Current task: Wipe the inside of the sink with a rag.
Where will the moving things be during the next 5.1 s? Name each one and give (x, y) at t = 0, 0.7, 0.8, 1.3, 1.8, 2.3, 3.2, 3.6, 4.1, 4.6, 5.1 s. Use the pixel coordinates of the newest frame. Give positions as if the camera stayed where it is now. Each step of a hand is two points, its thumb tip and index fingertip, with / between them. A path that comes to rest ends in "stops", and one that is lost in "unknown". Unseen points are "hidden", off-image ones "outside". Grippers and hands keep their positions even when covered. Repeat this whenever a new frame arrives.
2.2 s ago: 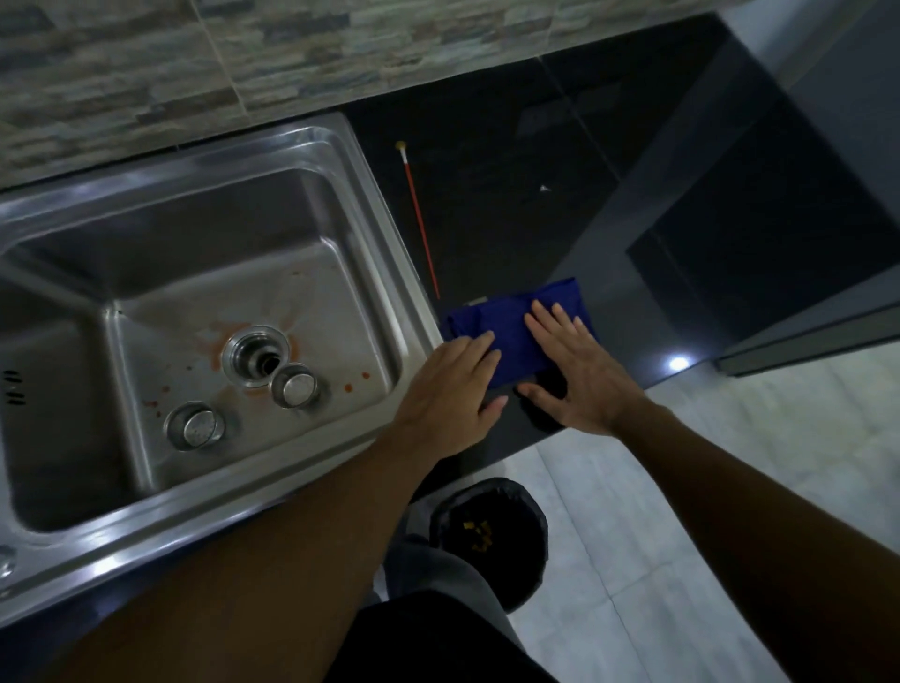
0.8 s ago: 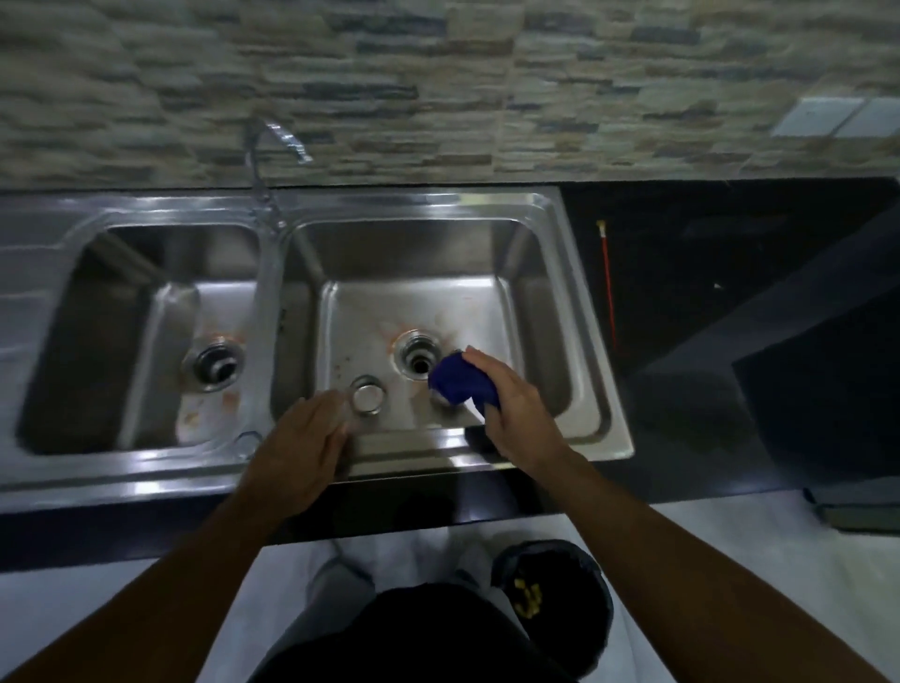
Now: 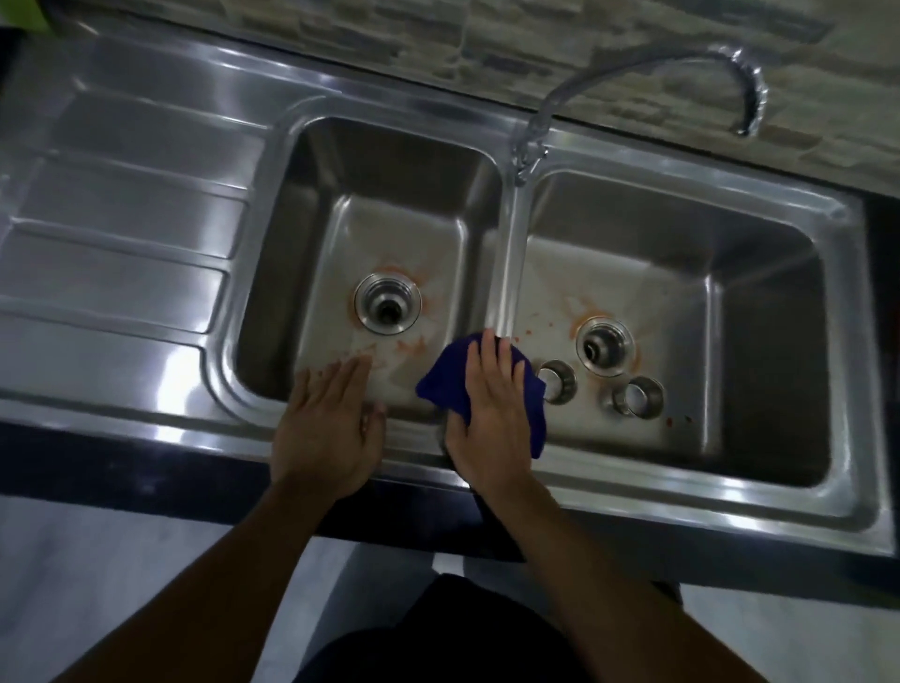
blue rag: (478, 387) (477, 321) (476, 335) (491, 232) (475, 320) (498, 192) (432, 140) (374, 124) (229, 248) (226, 280) (343, 425)
left hand: (379, 406)/(363, 363) (372, 410)/(369, 383) (373, 411)/(369, 386) (373, 403)/(368, 376) (269, 277)/(252, 228) (270, 258)/(255, 217) (258, 255)/(255, 215) (238, 265)/(234, 225) (158, 333)/(148, 285) (140, 332)/(136, 284) (201, 383)/(181, 327)
right hand: (463, 409)/(477, 343) (474, 347)/(485, 291) (475, 366)/(483, 311) (495, 263)/(493, 214) (476, 356)/(483, 287) (495, 212)/(491, 165) (431, 177)/(408, 101) (378, 163)/(357, 90) (258, 291)/(214, 226) (256, 317)/(197, 259) (367, 454)/(313, 423)

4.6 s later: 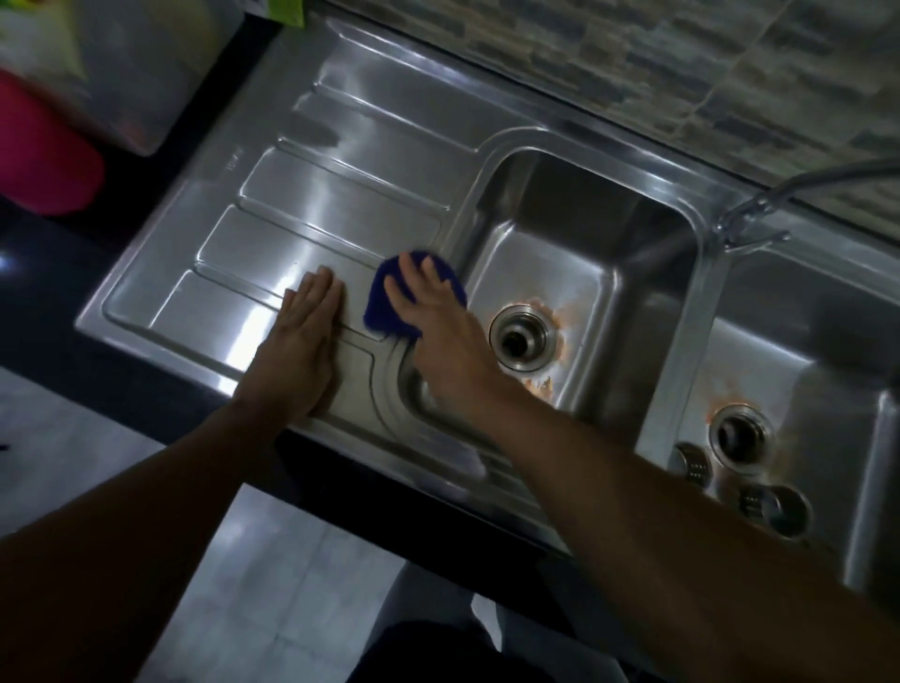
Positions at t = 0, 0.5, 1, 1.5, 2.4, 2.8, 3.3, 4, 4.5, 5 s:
blue rag: (412, 294) (495, 469) (499, 464) (563, 464) (556, 260) (534, 264) (547, 270) (470, 365) (509, 379) (545, 265)
left hand: (328, 328)/(332, 281) (371, 391)/(365, 332) (387, 395)/(386, 344) (427, 325)/(431, 279) (450, 243)/(450, 204) stops
right hand: (427, 335)/(392, 269) (514, 507)/(465, 459) (499, 496)/(456, 443) (587, 482)/(548, 446) (535, 274)/(555, 251) (515, 281)/(524, 252) (526, 274)/(537, 248) (443, 409)/(433, 372) (497, 411)/(507, 372) (521, 282)/(543, 259)

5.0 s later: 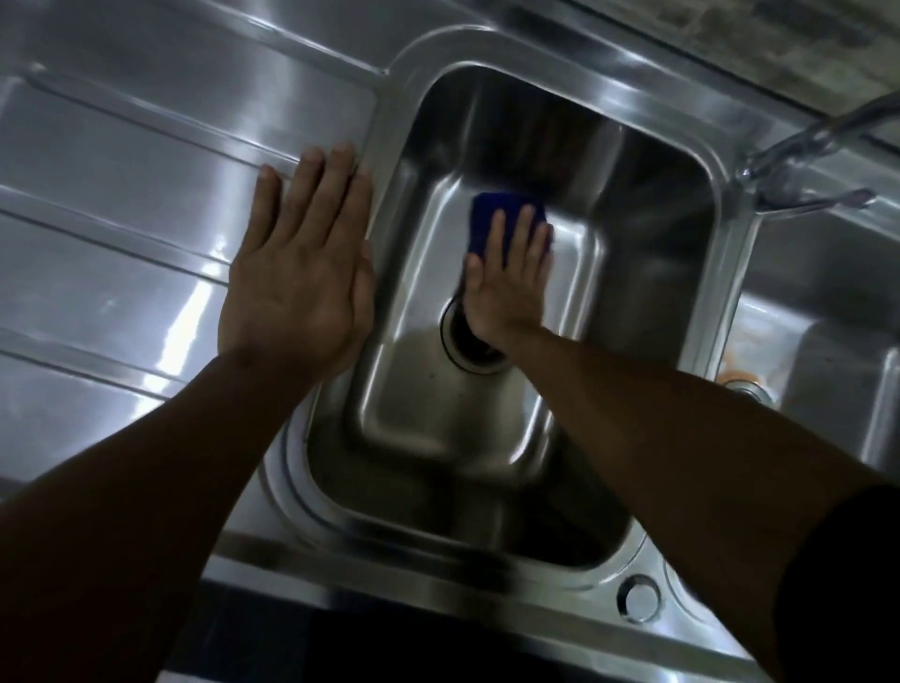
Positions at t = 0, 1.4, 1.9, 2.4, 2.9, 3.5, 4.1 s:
blue rag: (506, 232) (404, 335) (556, 284) (598, 416) (815, 452) (678, 299) (848, 368)
left hand: (362, 243)/(355, 165) (362, 246)/(355, 166) (364, 246)/(361, 167) (424, 337)/(397, 259) (748, 385)/(739, 312) (762, 329)/(758, 264) (752, 333)/(760, 264)
right hand: (476, 259)/(503, 223) (398, 386)/(390, 336) (546, 322)/(557, 270) (597, 453)/(611, 364) (834, 445)/(846, 388) (641, 328)/(661, 282) (786, 351)/(827, 337)

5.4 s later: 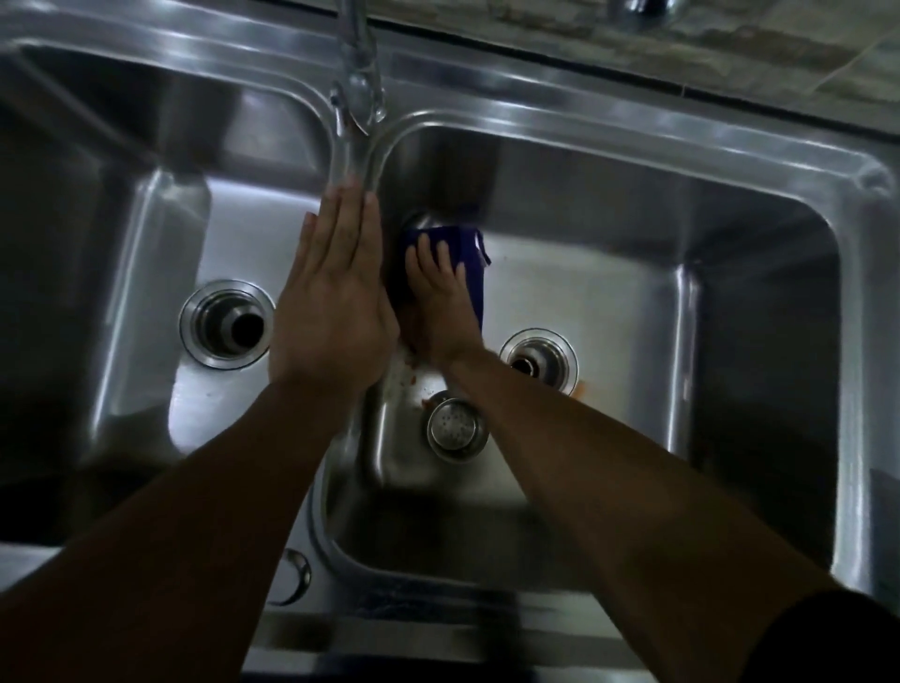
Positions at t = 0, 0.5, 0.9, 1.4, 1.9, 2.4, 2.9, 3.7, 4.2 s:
blue rag: (447, 275) (660, 337) (658, 367) (663, 359) (591, 431) (652, 396) (595, 410) (636, 512) (655, 507)
metal sink strainer basket: (581, 440) (581, 440) (581, 440) (590, 446) (526, 483) (511, 490) (515, 489) (614, 445) (620, 441)
left hand: (377, 269)/(362, 188) (369, 275)/(362, 193) (415, 303)/(433, 241) (590, 486)/(606, 405) (551, 529)/(536, 438) (529, 542)/(506, 441) (533, 540)/(508, 441) (643, 485)/(628, 411) (646, 473)/(618, 412)
right hand: (412, 328)/(412, 257) (633, 339)/(658, 301) (628, 375)/(643, 328) (622, 364)/(642, 319) (610, 487)/(554, 441) (633, 421)/(626, 358) (617, 448)/(570, 415) (643, 524)/(615, 449) (656, 505)/(650, 434)

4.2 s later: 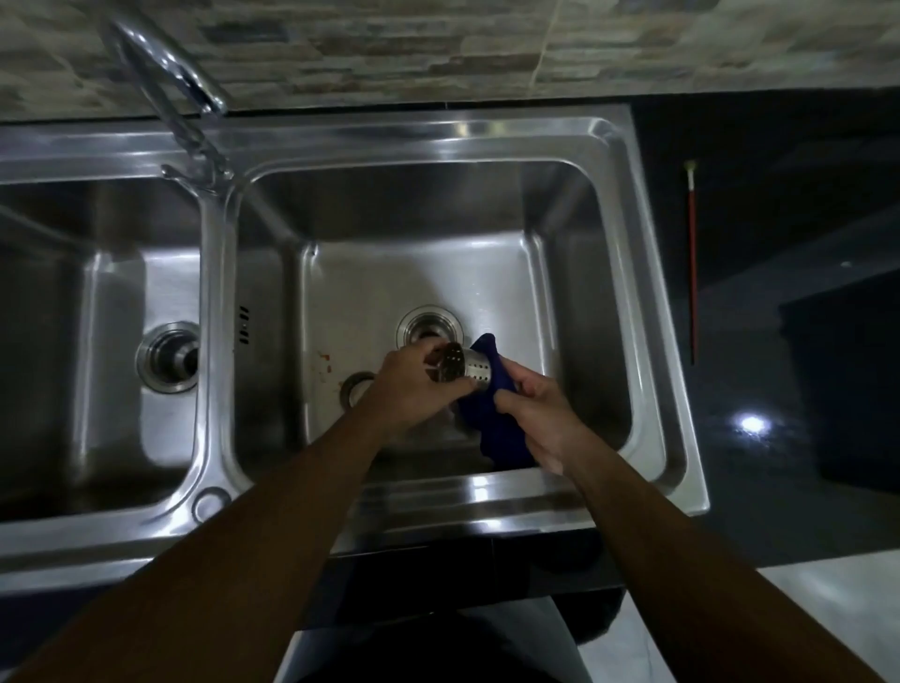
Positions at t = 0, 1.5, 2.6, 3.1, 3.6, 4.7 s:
blue rag: (494, 408) (513, 389) (408, 377) (333, 366) (415, 386) (406, 396)
metal sink strainer basket: (460, 366) (485, 277) stops
metal sink strainer basket: (359, 391) hidden (301, 303) (280, 269) (289, 279) (315, 317)
left hand: (476, 383)/(459, 346) (491, 295)/(460, 252) (306, 334)/(283, 273) (292, 291)/(263, 232) (298, 303)/(273, 232) (327, 352)/(320, 304)
right hand: (493, 406)/(482, 356) (513, 411)/(510, 371) (405, 402)/(407, 361) (344, 411)/(318, 391) (434, 422)/(406, 398) (395, 391)/(387, 351)

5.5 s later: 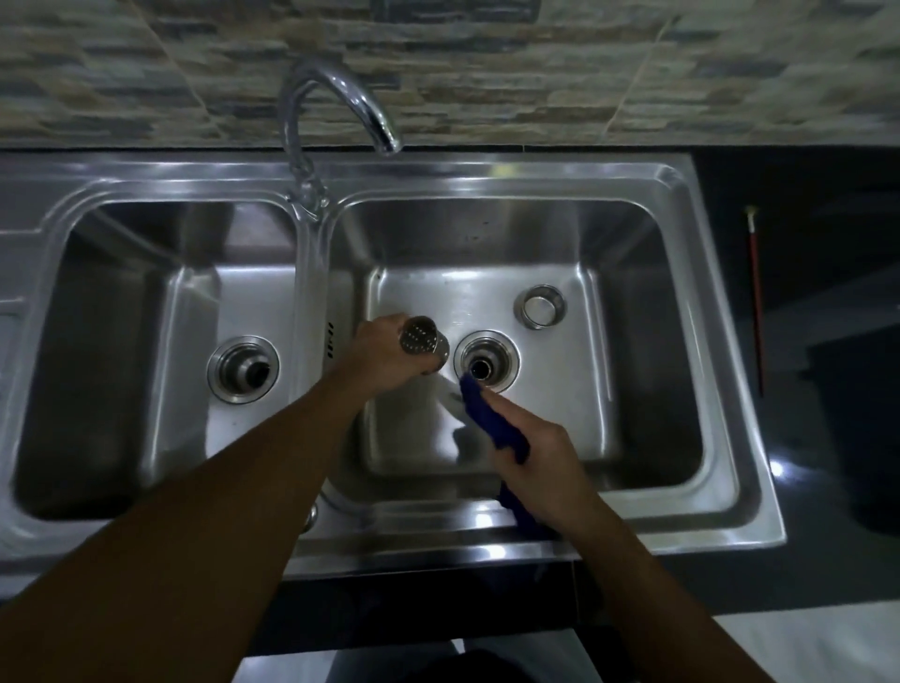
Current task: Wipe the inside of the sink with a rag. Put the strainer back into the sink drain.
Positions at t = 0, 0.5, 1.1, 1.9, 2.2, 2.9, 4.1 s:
blue rag: (503, 439) (563, 450) (564, 450) (633, 475) (746, 480) (824, 457) (831, 452)
metal sink strainer basket: (423, 342) (436, 311) stops
left hand: (447, 361)/(429, 329) (450, 334)/(426, 286) (460, 321)/(438, 274) (627, 462)/(617, 456) (778, 493)/(751, 473) (806, 512)/(805, 464) (387, 370)/(391, 322)
right hand: (509, 451)/(485, 385) (581, 477)/(567, 431) (580, 472)/(567, 430) (651, 508)/(666, 447) (792, 528)/(789, 448) (855, 515)/(867, 461) (543, 418)/(551, 370)

